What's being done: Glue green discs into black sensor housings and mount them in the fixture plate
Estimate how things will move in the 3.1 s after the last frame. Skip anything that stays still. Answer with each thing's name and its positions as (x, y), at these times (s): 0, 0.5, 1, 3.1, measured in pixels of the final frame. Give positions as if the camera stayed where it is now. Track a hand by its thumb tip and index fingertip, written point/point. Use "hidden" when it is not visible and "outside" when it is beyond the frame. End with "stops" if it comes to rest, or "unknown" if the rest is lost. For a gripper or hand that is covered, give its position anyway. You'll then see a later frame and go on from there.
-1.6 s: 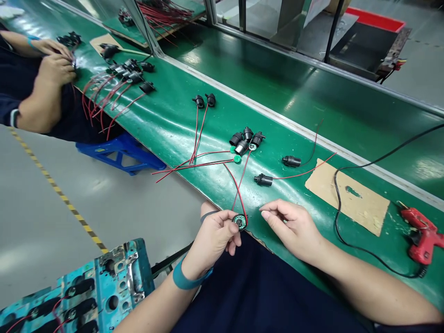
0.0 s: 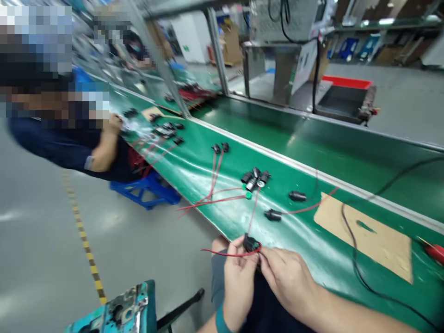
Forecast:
black sensor housing with red wire: (251, 244) (250, 248) (244, 244) (282, 216)
left hand: (258, 249)/(247, 239) (256, 246)/(245, 241) (254, 243)/(244, 235) (290, 166)/(274, 151)
right hand: (266, 257)/(257, 256) (261, 246)/(260, 248) (282, 240)/(286, 251) (299, 241)/(300, 220)

